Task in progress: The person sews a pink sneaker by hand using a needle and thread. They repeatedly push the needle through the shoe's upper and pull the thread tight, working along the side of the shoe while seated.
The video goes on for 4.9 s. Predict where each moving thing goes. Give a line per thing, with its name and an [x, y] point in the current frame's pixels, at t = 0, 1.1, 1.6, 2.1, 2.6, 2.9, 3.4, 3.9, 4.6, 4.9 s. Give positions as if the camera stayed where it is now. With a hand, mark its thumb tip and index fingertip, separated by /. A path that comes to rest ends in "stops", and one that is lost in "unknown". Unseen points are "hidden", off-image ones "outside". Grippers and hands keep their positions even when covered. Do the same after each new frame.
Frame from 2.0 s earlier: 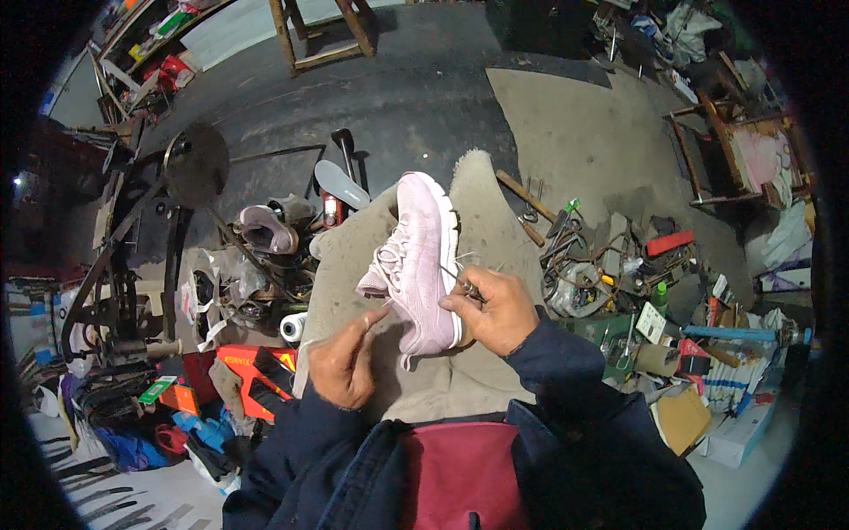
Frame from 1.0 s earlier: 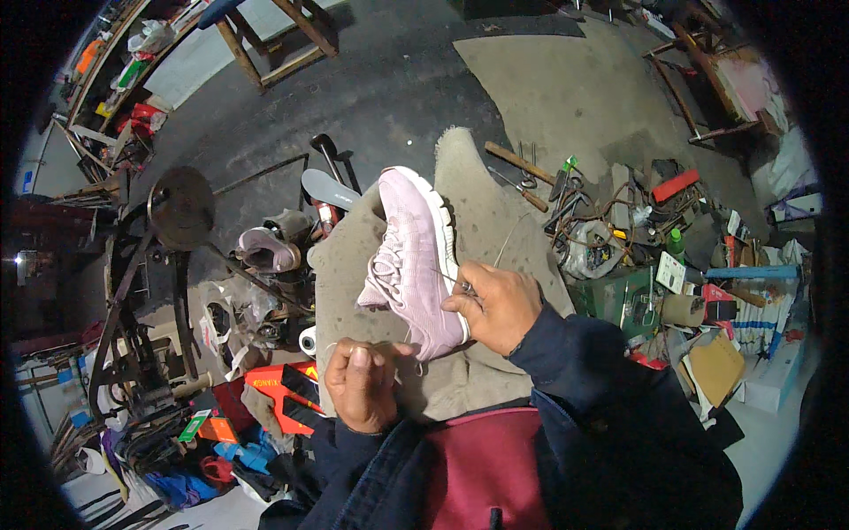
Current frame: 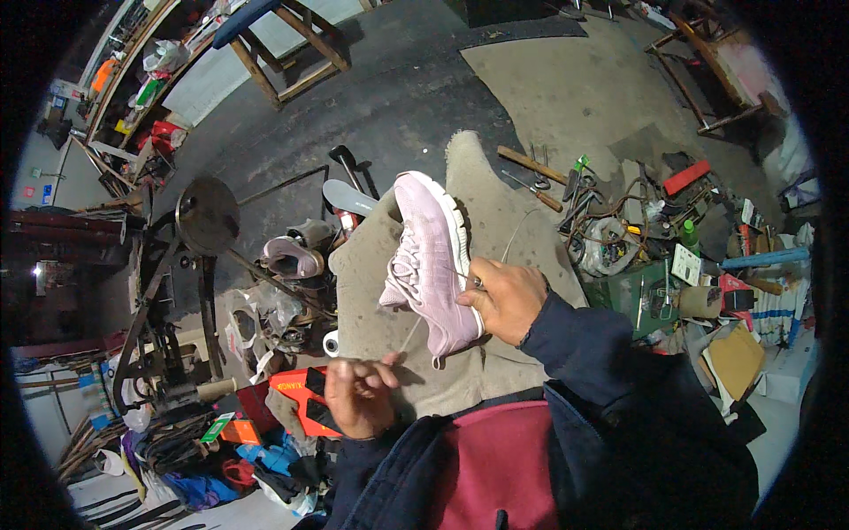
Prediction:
metal stitching awl: [475, 281] [486, 269] [565, 213] [501, 296] [500, 297] [495, 281] [497, 280] [497, 279] [505, 273] [495, 281]
white sewing thread: [409, 337] [518, 233] [505, 235] [512, 249] stops
left hand: [339, 368]/[358, 373] [456, 319]/[445, 291] [446, 308]/[446, 291] [452, 306]/[451, 293] [462, 313]/[461, 300] [466, 314]/[465, 299] [457, 307]/[458, 287] [461, 309]/[466, 295] [457, 319]/[451, 294] [457, 322]/[456, 309]
right hand: [465, 298]/[477, 282] [472, 280]/[478, 273] [562, 230]/[554, 202] [514, 304]/[489, 278] [513, 302]/[483, 280] [505, 282]/[484, 281] [512, 282]/[489, 276] [508, 280]/[489, 276] [490, 287]/[473, 282] [491, 295]/[480, 287]

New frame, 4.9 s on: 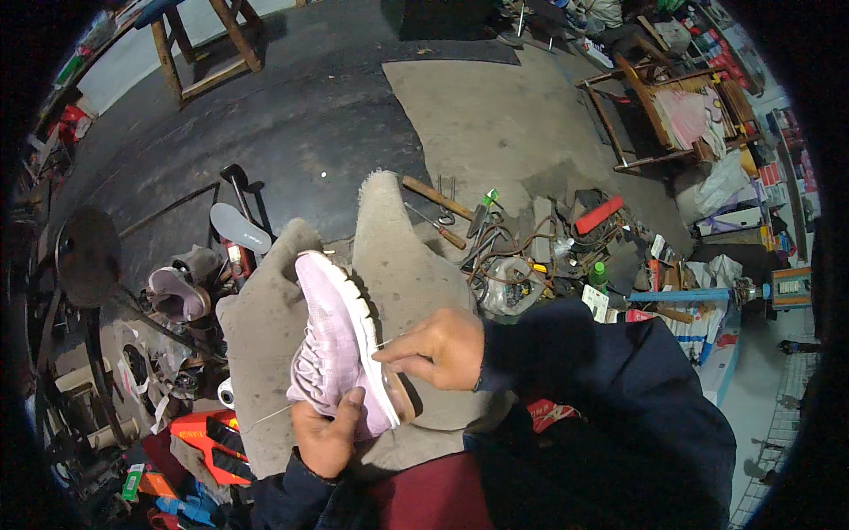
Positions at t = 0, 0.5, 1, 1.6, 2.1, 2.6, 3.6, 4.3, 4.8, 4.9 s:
pink sneaker with white sole: [341, 342] [341, 344] [343, 342] [349, 338] [360, 335] [357, 338] [354, 337] [356, 324] stops
metal stitching awl: [398, 355] [406, 351] [406, 353] [411, 342] [421, 333] [422, 323] [426, 313] stops
white sewing thread: [272, 415] [272, 415] [272, 415] [280, 413] [281, 392] [267, 421] [279, 430] [287, 414] stops
left hand: [359, 397]/[356, 381] [360, 394]/[359, 380] [361, 401]/[359, 388] [347, 398]/[341, 389] [347, 393]/[336, 376] [329, 395]/[309, 386] [350, 392]/[355, 372] [389, 364]/[363, 307] [389, 359]/[359, 308] [386, 360]/[356, 309]
right hand: [395, 371]/[381, 359] [389, 365]/[379, 353] [398, 362]/[379, 352] [402, 353]/[388, 343] [408, 343]/[395, 336] [412, 333]/[405, 324] [412, 326]/[405, 318] [412, 328]/[409, 320] stops

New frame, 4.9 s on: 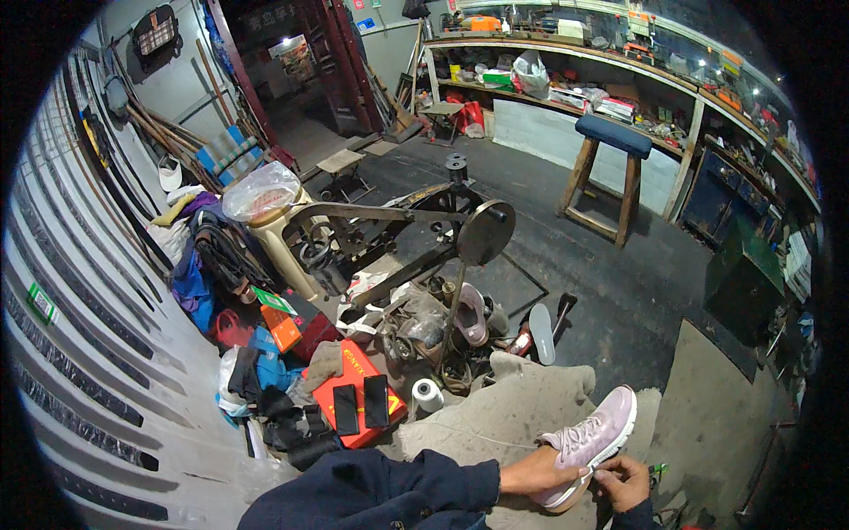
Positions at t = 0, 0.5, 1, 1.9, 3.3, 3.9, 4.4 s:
metal stitching awl: [610, 472] [609, 469] [609, 476] [608, 492] [600, 503] [596, 474] [586, 489]
white sewing thread: [507, 441] [506, 441] [541, 452] [613, 467] [601, 476] [516, 421] [596, 468]
left hand: [583, 472]/[589, 439] [583, 463]/[581, 460] [581, 469]/[583, 466] [570, 461]/[570, 461] [559, 466]/[558, 460] [474, 381]/[473, 397] [566, 472]/[588, 468]
right hand: [598, 474]/[599, 472] [594, 473]/[603, 464] [585, 477]/[604, 470] [603, 500]/[614, 473] [588, 495]/[591, 504] [569, 481]/[598, 471] [597, 482]/[586, 477]

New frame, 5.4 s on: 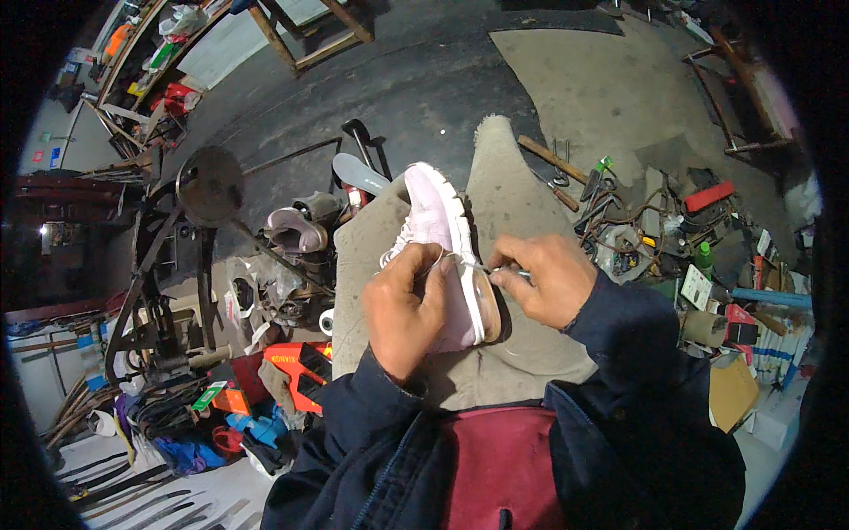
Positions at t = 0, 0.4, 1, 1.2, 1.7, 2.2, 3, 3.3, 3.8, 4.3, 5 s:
pink sneaker with white sole: [442, 245] [445, 250] [445, 254] [449, 259] [447, 258] [445, 258] stops
metal stitching awl: [497, 270] [709, 220] [551, 262] [547, 221] [528, 282] [508, 288] [489, 308] [489, 308] [493, 321] [638, 267] [523, 273]
white sewing thread: [463, 262] [554, 228] [490, 251] [462, 246] [485, 260] [487, 244] [395, 329] [469, 232] [476, 233] [528, 255] [485, 265]
left hand: [441, 266]/[438, 258] [444, 257]/[438, 250] [443, 244]/[434, 239] [446, 241]/[434, 236] [449, 250]/[435, 243] [422, 268]/[427, 255] [360, 359]/[355, 357] [338, 356]/[367, 364] [359, 322]/[372, 346] [370, 313]/[376, 336] [365, 300]/[377, 321]
right hand: [505, 273]/[504, 262] [723, 194]/[704, 177] [523, 268]/[527, 270] [533, 222]/[518, 254] [503, 288]/[501, 308] [481, 302]/[487, 304] [475, 326]/[481, 300] [469, 326]/[481, 303] [465, 330]/[487, 314] [641, 222]/[626, 241] [510, 279]/[506, 252]

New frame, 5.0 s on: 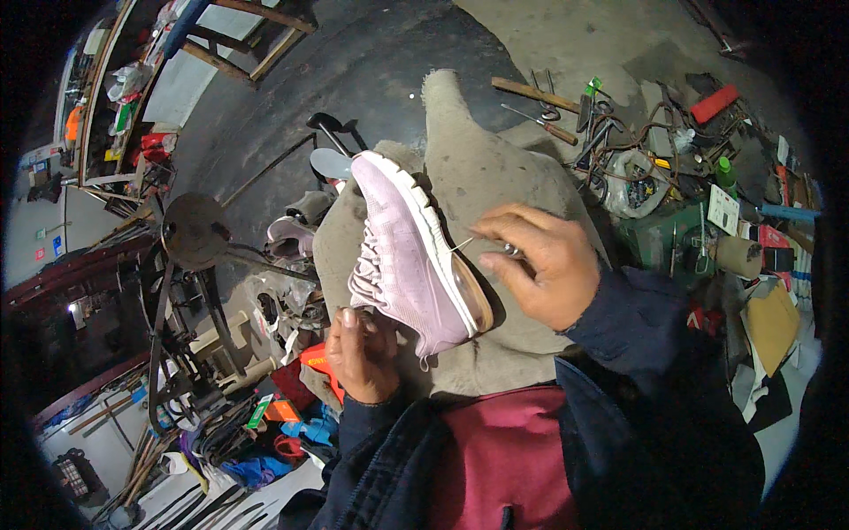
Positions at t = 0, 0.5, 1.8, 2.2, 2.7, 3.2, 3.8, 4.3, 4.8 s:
metal stitching awl: [503, 248] [472, 255] [471, 249] [503, 214] [488, 225] [518, 201] [483, 274] stops
white sewing thread: [463, 244] [368, 312] [389, 336] [462, 259] [456, 267] [460, 250] [480, 206] stops
left hand: [346, 311]/[366, 328] [368, 314]/[383, 326] [441, 323]/[429, 284] [430, 297]/[422, 263] [459, 295]/[435, 264] [455, 291]/[430, 258] stops
right hand: [489, 258]/[477, 229] [474, 268]/[484, 255] [455, 266]/[465, 274] [477, 234]/[487, 246] [467, 245]/[473, 258] [498, 212]/[494, 210] [502, 280]/[470, 255] [503, 282]/[470, 256] [496, 278]/[465, 256]

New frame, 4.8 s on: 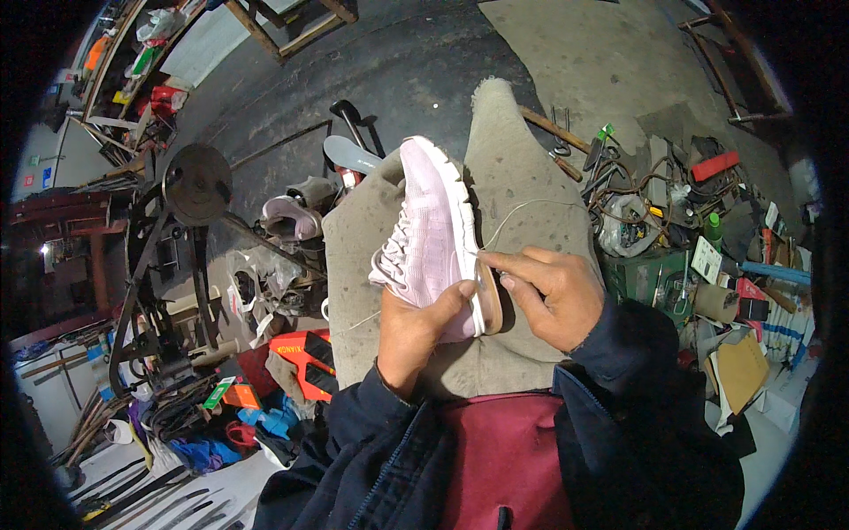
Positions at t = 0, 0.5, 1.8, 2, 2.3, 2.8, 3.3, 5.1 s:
metal stitching awl: [500, 272] [500, 268] [507, 265] [511, 264] [507, 263] [511, 264] [506, 264] [534, 249]
white sewing thread: [523, 205] [523, 205] [523, 205] [523, 205] [523, 205] [523, 205] [523, 205] [499, 237]
right hand: [514, 279]/[489, 254] [509, 276]/[487, 251] [521, 272]/[499, 260] [522, 270]/[500, 255] [522, 271]/[504, 257] [521, 271]/[501, 254] [517, 269]/[497, 252] [530, 268]/[518, 242]

